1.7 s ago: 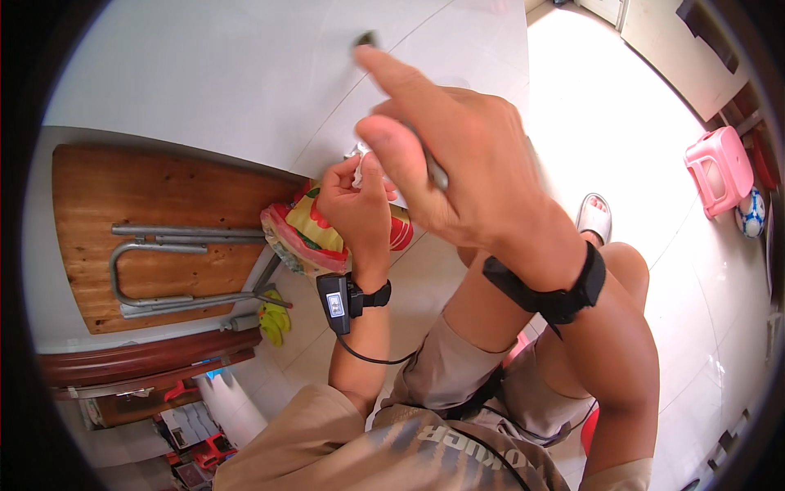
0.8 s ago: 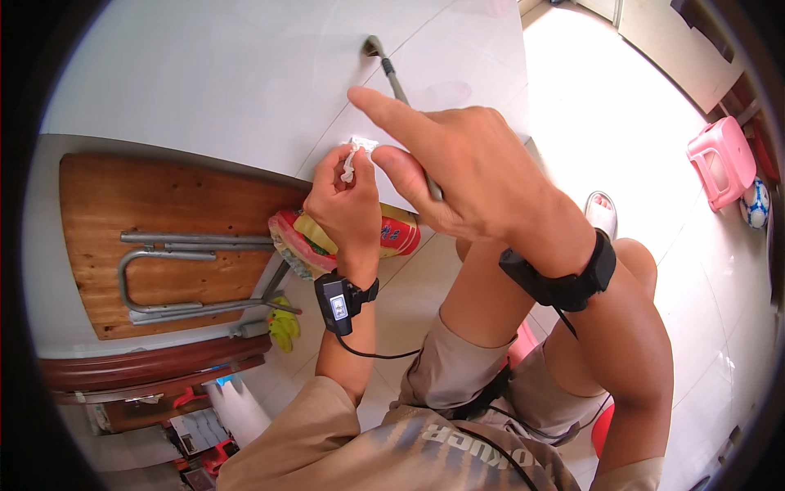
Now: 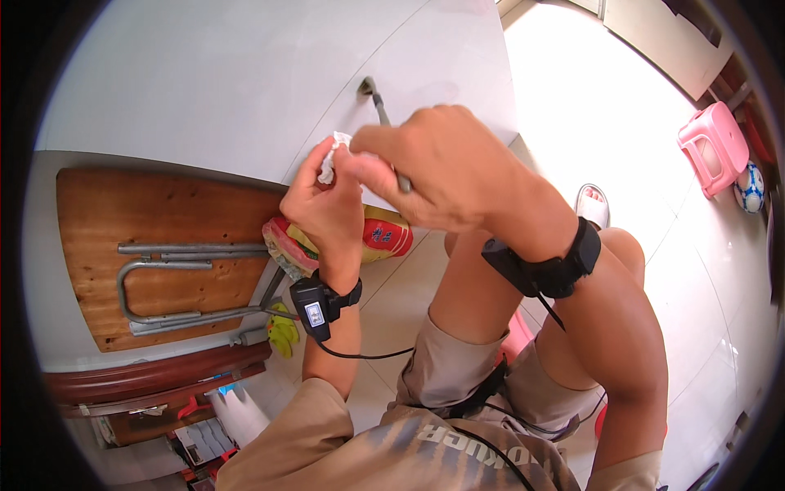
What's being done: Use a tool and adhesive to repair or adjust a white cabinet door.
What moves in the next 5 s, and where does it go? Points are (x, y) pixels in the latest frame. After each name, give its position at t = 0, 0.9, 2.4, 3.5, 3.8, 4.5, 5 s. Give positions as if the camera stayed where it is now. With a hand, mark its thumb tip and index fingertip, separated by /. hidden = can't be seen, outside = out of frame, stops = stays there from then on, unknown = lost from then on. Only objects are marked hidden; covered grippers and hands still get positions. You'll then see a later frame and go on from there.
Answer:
gray-handled toothbrush: (385, 123) (395, 76) (408, 86) (419, 78) (414, 96) (408, 106) (399, 103)
crumpled white tissue: (334, 153) (346, 131) (399, 152) (330, 164) (398, 174) (389, 143) hidden
left hand: (350, 148)/(338, 140) (328, 128)/(334, 134) (381, 153)/(397, 149) (314, 173)/(326, 174) (382, 169)/(386, 184) (377, 139)/(381, 147) (410, 119)/(418, 130)
right hand: (356, 159)/(374, 155) (350, 100)/(376, 102) (348, 100)/(375, 58) (396, 65)/(429, 99) (394, 90)/(428, 114) (392, 98)/(422, 115) (390, 98)/(395, 97)

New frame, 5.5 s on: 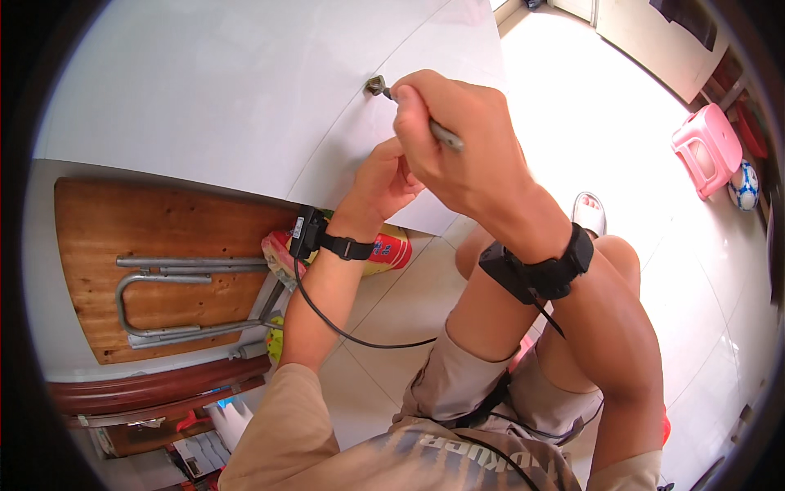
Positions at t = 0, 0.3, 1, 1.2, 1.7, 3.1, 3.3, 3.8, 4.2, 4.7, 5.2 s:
gray-handled toothbrush: (416, 113) (413, 107) (425, 97) (410, 85) (411, 92) (400, 100) (360, 154) (380, 144) (418, 108) (391, 120) (378, 132)
crumpled white tissue: hidden hidden hidden hidden (365, 145) (323, 190) (304, 186) (297, 204) (351, 227) (353, 218) (326, 158)
left hand: (418, 132)/(419, 144) (416, 122)/(421, 137) (407, 120)/(408, 135) (408, 132)/(410, 143) (379, 137)/(371, 129) (323, 181)/(320, 174) (310, 179)/(304, 172) (303, 196)/(294, 190) (362, 219)/(356, 214) (364, 202)/(358, 198) (331, 154)/(322, 147)
right hand: (406, 94)/(405, 100) (400, 91)/(397, 92) (418, 79)/(423, 95) (404, 75)/(404, 87) (412, 95)/(407, 73) (399, 128)/(391, 98) (363, 188)/(357, 153) (381, 180)/(388, 168) (404, 127)/(409, 117) (380, 136)/(376, 113) (377, 147)/(373, 125)

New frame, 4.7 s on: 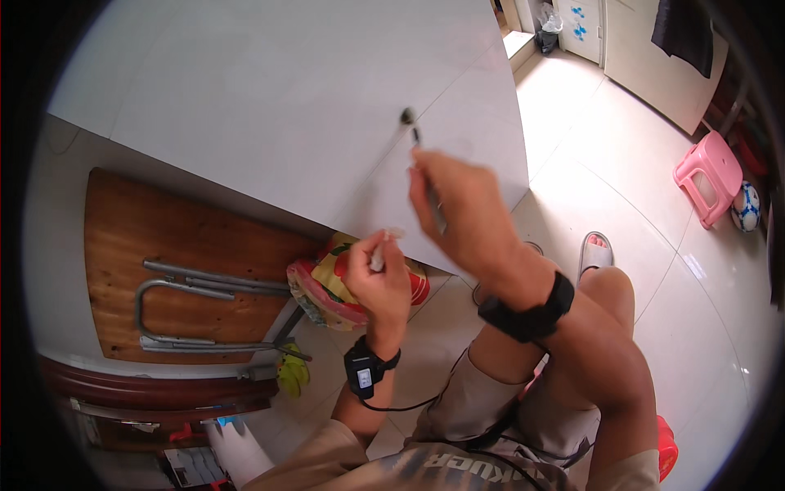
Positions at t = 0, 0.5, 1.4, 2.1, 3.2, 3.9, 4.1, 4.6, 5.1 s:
gray-handled toothbrush: (424, 168) (414, 177) (465, 114) (453, 138) (449, 143) (480, 129) (475, 136) (362, 328) (369, 309)
crumpled white tissue: (381, 250) (362, 196) (418, 234) (435, 241) (440, 257) (464, 291) (475, 253) (466, 242) (475, 230)
left hand: (393, 237)/(387, 234) (367, 193)/(360, 186) (431, 245)/(416, 232) (450, 253)/(432, 242) (457, 255)/(442, 242) (465, 292)/(459, 286) (481, 253)/(470, 244) (463, 275)/(460, 235) (483, 241)/(462, 216)
right hand: (415, 181)/(413, 161) (413, 189)/(411, 171) (450, 119)/(450, 101) (443, 145)/(438, 127) (436, 146)/(429, 130) (499, 115)/(448, 107) (480, 127)/(417, 92) (398, 359)/(354, 332) (398, 337)/(358, 316)

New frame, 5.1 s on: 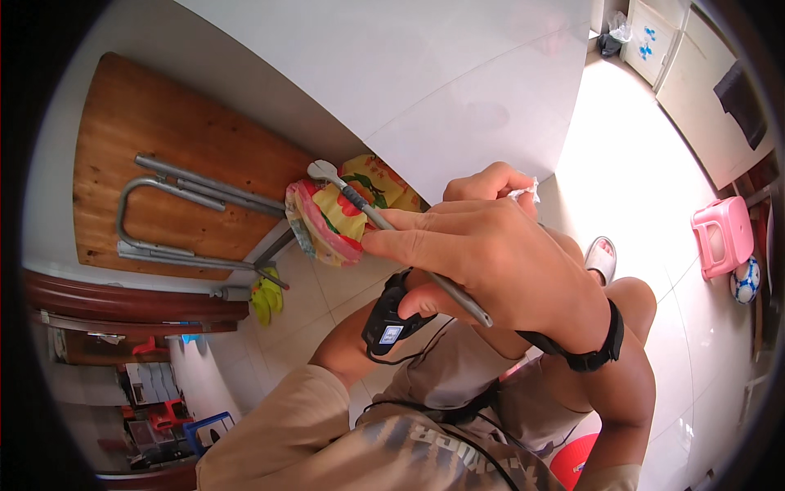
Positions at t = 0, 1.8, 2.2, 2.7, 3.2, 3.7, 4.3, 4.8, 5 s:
gray-handled toothbrush: (401, 242) (525, 102) (536, 99) (618, 77) (571, 77) (558, 73) (542, 81) (529, 93) (530, 95)
crumpled white tissue: (522, 191) (431, 107) (440, 194) (466, 250) (540, 324) (524, 340) (527, 363) (532, 363) (537, 364)
left hand: (528, 205)/(513, 173) (439, 106)/(437, 96) (450, 193)/(449, 186) (468, 248)/(468, 241) (532, 331)/(533, 317) (525, 358)/(518, 331) (525, 381)/(522, 358) (526, 393)/(514, 362) (533, 397)/(517, 365)
right hand: (425, 284)/(389, 247) (509, 104)/(507, 86) (530, 88)/(518, 80) (653, 71)/(595, 46) (591, 63)/(548, 54) (576, 62)/(538, 53) (537, 55)/(503, 67) (483, 97)/(492, 81) (485, 94)/(493, 83)

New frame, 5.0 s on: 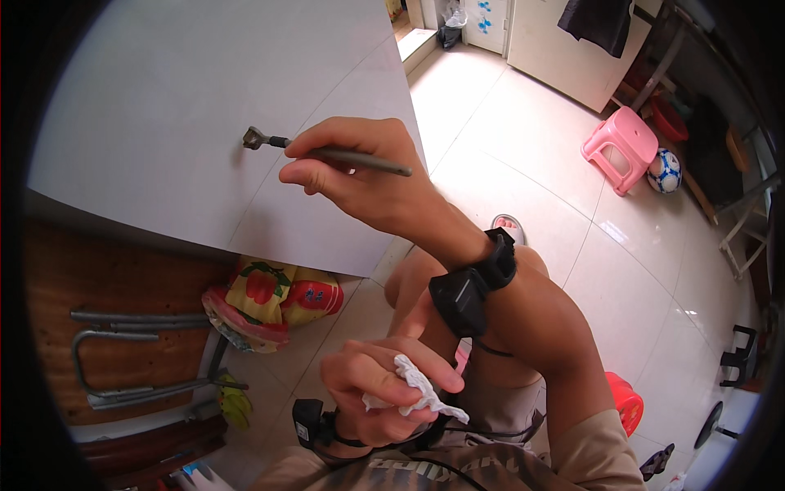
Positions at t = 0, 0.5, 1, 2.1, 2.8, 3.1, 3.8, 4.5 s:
gray-handled toothbrush: (328, 153) (344, 117) (372, 95) (329, 142) (338, 127) (316, 160) (327, 176) (322, 179)
crumpled white tissue: (417, 388) (413, 372) (332, 308) (271, 216) (308, 257) (313, 265) (260, 194) (276, 220)
left hand: (427, 416)/(397, 396) (421, 390)/(396, 375) (326, 309)/(318, 305) (280, 212)/(276, 201) (315, 252)/(311, 247) (322, 258)/(315, 254) (268, 192)/(263, 185) (287, 212)/(281, 204)
right hand: (285, 177)/(294, 159) (375, 87)/(331, 108) (392, 80)/(354, 82) (320, 161)/(321, 126) (321, 155)/(324, 126) (316, 171)/(314, 147) (312, 185)/(313, 163) (316, 170)/(310, 166)

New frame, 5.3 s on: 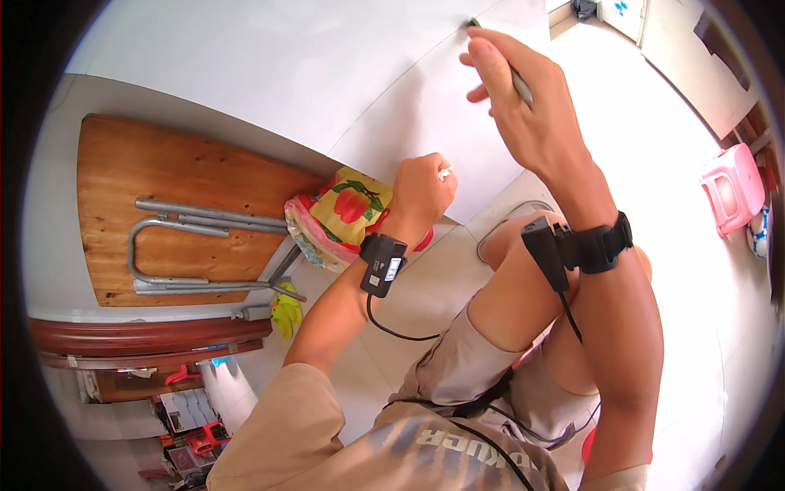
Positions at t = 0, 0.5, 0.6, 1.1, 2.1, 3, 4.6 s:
gray-handled toothbrush: (502, 61) (490, 78) (477, 104) (467, 90) (503, 70) (578, 66) (566, 93)
crumpled white tissue: (445, 172) (488, 204) (491, 200) (496, 203) (382, 130) (550, 53) (494, 65)
left hand: (449, 170)/(444, 169) (486, 198)/(488, 206) (488, 194)/(490, 203) (491, 195)/(492, 201) (395, 126)/(390, 119) (567, 43)/(557, 41) (486, 61)/(483, 72)
right hand: (471, 52)/(469, 44) (454, 70)/(453, 60) (440, 101)/(446, 90) (432, 87)/(432, 91) (481, 56)/(461, 76) (562, 48)/(561, 71) (576, 88)/(564, 71)

